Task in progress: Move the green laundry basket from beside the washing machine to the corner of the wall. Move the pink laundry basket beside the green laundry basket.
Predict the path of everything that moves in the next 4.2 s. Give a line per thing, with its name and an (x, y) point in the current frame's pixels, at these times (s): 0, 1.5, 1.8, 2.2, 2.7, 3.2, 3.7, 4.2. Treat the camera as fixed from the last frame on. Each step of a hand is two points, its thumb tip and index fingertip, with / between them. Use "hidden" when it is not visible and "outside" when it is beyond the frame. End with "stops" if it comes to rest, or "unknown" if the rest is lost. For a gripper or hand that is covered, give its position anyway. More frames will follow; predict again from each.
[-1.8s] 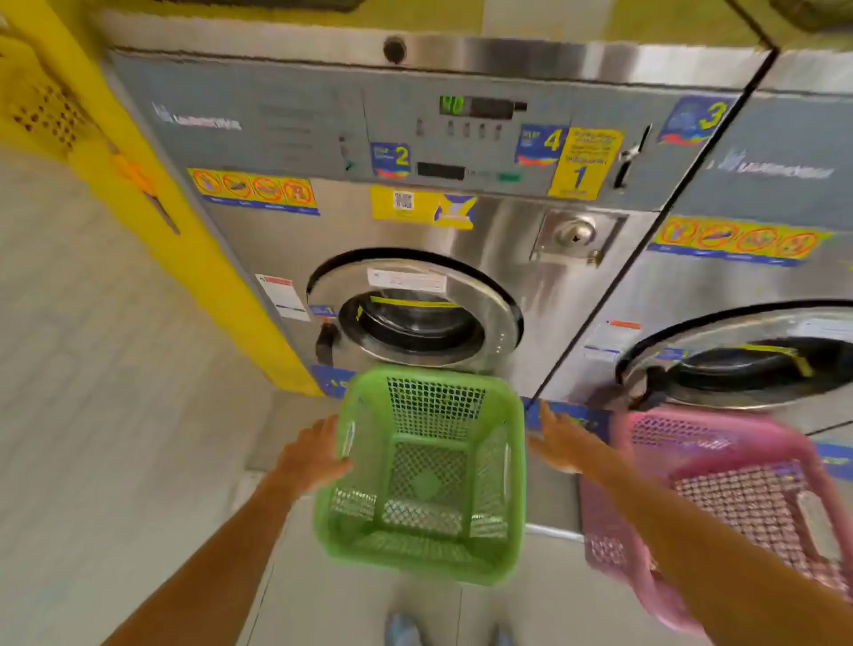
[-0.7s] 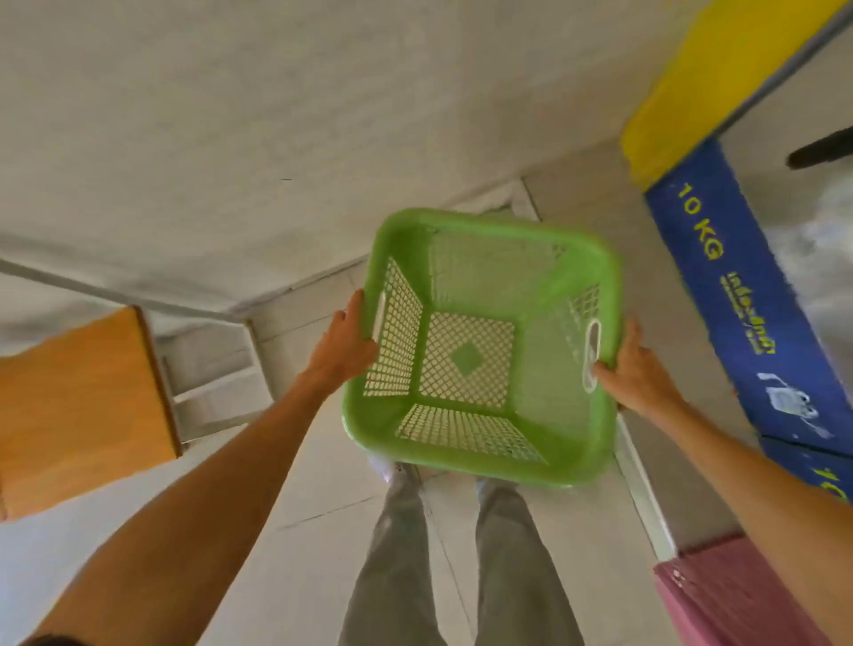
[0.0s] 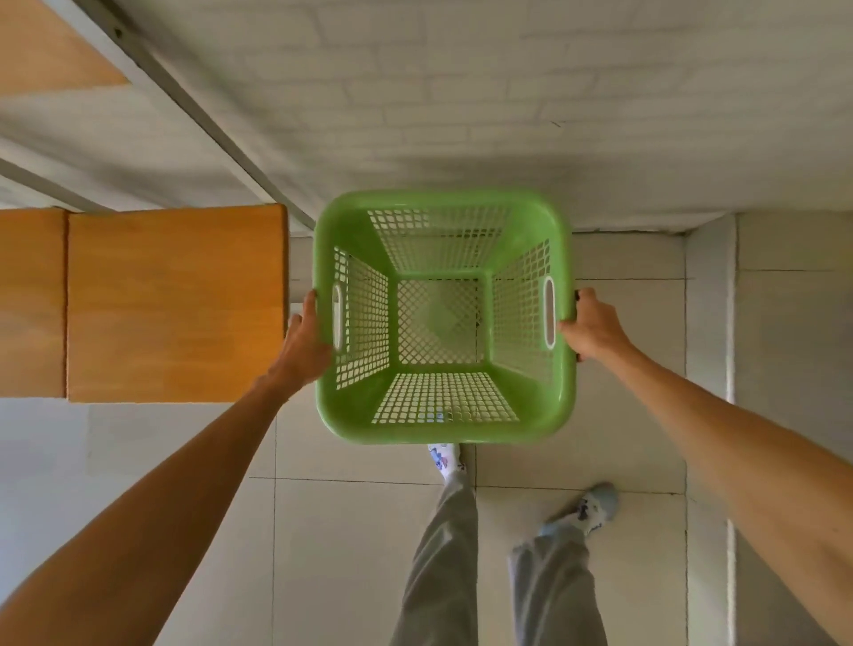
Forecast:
green plastic laundry basket: (444, 317) (400, 290) stops
pink plastic laundry basket: outside outside outside outside outside outside outside (717, 547)
left hand: (332, 349)/(316, 290) outside outside outside outside outside outside outside
right hand: (563, 327)/(571, 307) outside outside outside outside outside outside outside

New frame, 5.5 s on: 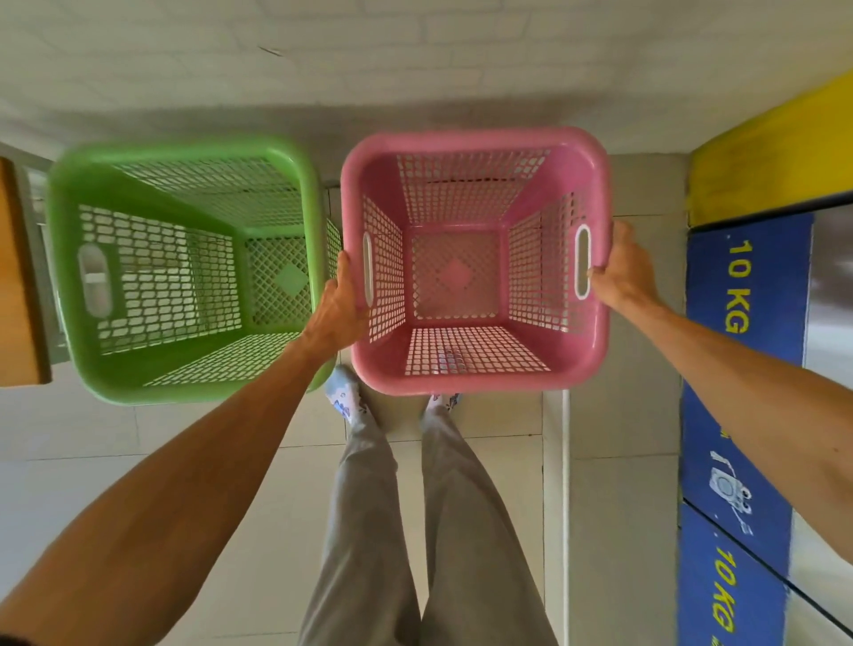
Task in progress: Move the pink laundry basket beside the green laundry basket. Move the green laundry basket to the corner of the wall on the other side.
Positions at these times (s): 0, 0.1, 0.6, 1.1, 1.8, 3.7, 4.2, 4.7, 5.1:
green plastic laundry basket: (200, 269) (200, 269) (200, 269) (200, 269) (260, 273) outside outside outside outside
left hand: (367, 309)/(338, 249) (369, 310)/(342, 248) (373, 307)/(343, 250) (246, 305)/(200, 244) (79, 309)/(36, 259) unknown
right hand: (595, 269)/(609, 237) (595, 268)/(609, 236) (594, 265)/(613, 234) (445, 248)/(482, 206) (284, 289)/(304, 238) unknown

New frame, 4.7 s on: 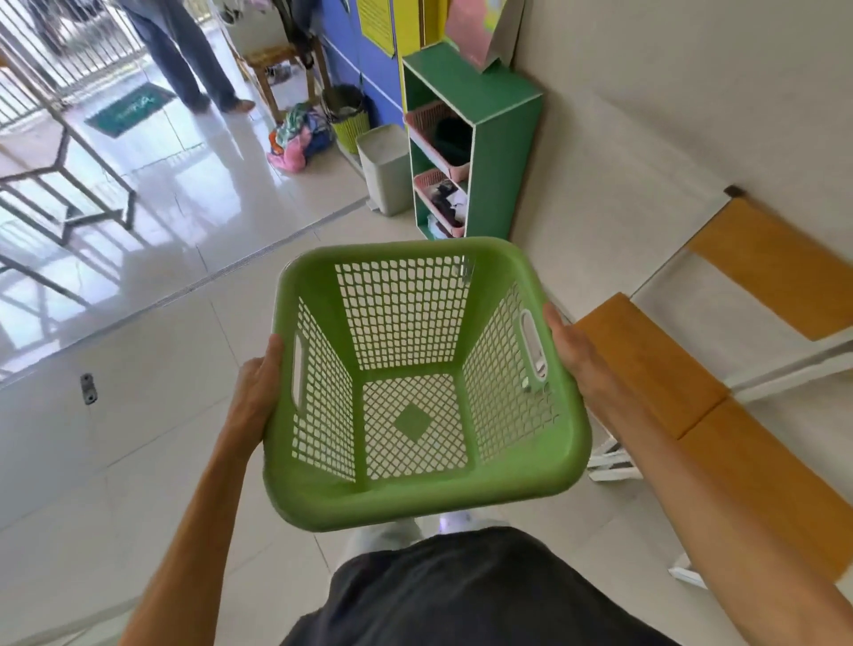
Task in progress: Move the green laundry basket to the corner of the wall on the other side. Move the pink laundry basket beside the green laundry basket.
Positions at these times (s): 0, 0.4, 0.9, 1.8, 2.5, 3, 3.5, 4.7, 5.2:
green plastic laundry basket: (421, 384) (448, 249) (503, 211) (520, 264) (530, 265) stops
left hand: (278, 338)/(304, 372) (375, 198)/(368, 214) (458, 161)/(453, 162) (482, 235)/(479, 229) (492, 236)/(489, 231) (497, 231)/(493, 218) (499, 172)/(496, 155) (744, 566)/(770, 515) outside
right hand: (544, 297)/(533, 337) (539, 246)/(544, 265) (563, 248)/(571, 260) (555, 298)/(556, 309) (563, 296)/(568, 308) (563, 288)/(576, 304) (545, 237)/(574, 261) outside outside

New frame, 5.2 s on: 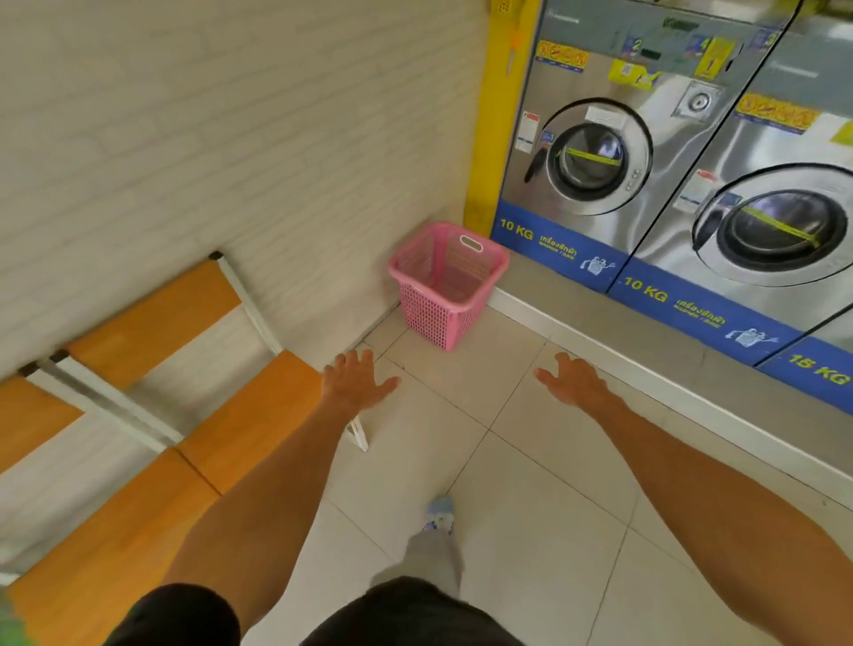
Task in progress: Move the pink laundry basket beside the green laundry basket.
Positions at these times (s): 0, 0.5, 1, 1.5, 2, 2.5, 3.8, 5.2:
pink plastic laundry basket: (446, 282) (446, 282) (446, 282) (446, 282) (448, 280) (446, 259) (445, 477) outside
left hand: (399, 379)/(367, 357) (445, 272)/(416, 262) (475, 224)/(442, 223) (461, 218)/(434, 224) (436, 277)/(414, 284) (421, 253)/(419, 260) (567, 598)/(571, 591) outside
right hand: (536, 370)/(559, 361) (535, 255)/(551, 252) (533, 191)/(535, 185) (496, 189)/(497, 185) (474, 236)/(475, 232) (454, 200)/(461, 204) (369, 376)/(383, 362) outside

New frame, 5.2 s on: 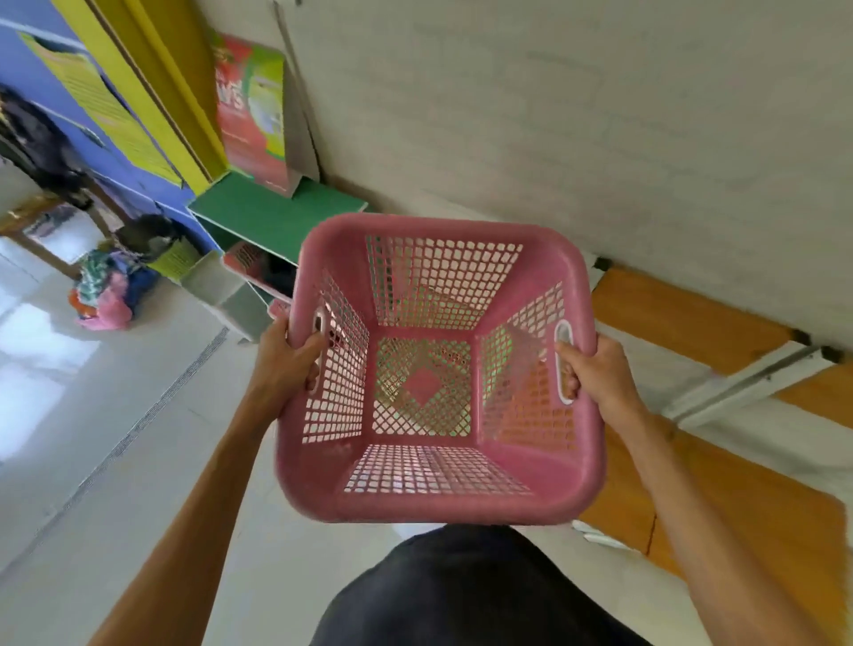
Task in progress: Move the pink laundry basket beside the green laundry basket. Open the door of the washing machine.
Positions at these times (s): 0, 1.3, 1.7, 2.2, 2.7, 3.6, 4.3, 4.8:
pink plastic laundry basket: (440, 370) (430, 334) (436, 353) (437, 356) (438, 359) (444, 365) stops
left hand: (320, 336)/(311, 338) (374, 300)/(367, 300) (386, 326)/(379, 323) (386, 332)/(378, 327) (389, 331)/(382, 326) (392, 311)/(376, 301) (354, 278)/(348, 255) (450, 374)/(466, 345)
right hand: (561, 345)/(570, 359) (492, 346)/(498, 361) (489, 371)/(495, 379) (487, 375)/(497, 383) (488, 380)/(498, 387) (472, 345)/(487, 354) (455, 321)/(457, 362) (558, 552)/(593, 584)

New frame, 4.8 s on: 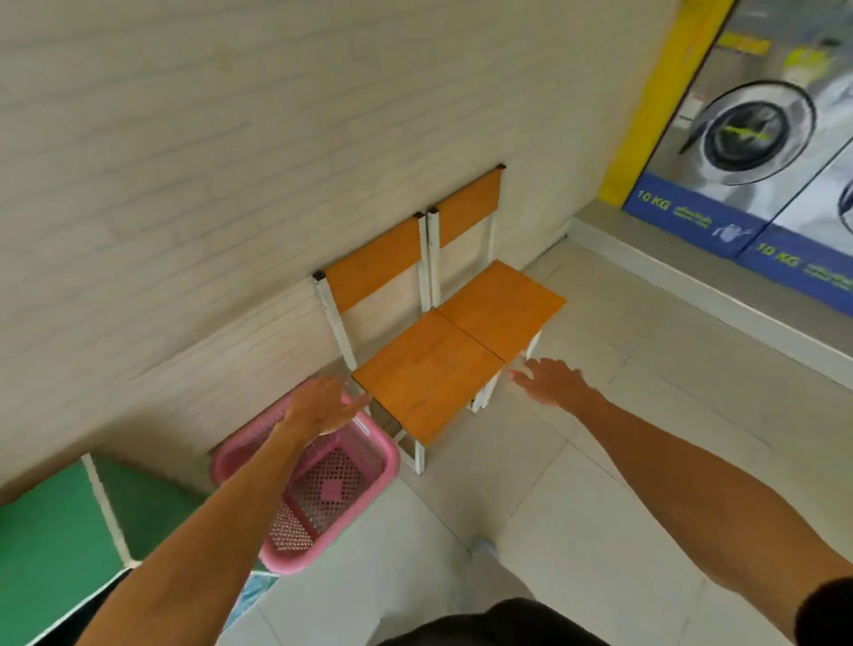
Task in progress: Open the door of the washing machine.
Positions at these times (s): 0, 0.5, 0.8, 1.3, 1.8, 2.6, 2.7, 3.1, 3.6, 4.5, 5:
round steel washing machine door: (846, 204) (846, 204) (846, 204) (846, 204) (846, 204) (846, 204) (846, 204) (846, 204) outside outside outside
left hand: (376, 392)/(347, 382) (616, 298)/(593, 281) (712, 257)/(688, 242) (769, 165)/(749, 155) (816, 137)/(799, 127) outside outside outside outside outside outside
right hand: (510, 370)/(527, 365) (758, 322)/(774, 328) (835, 291)/(848, 302) outside outside outside outside outside outside outside outside

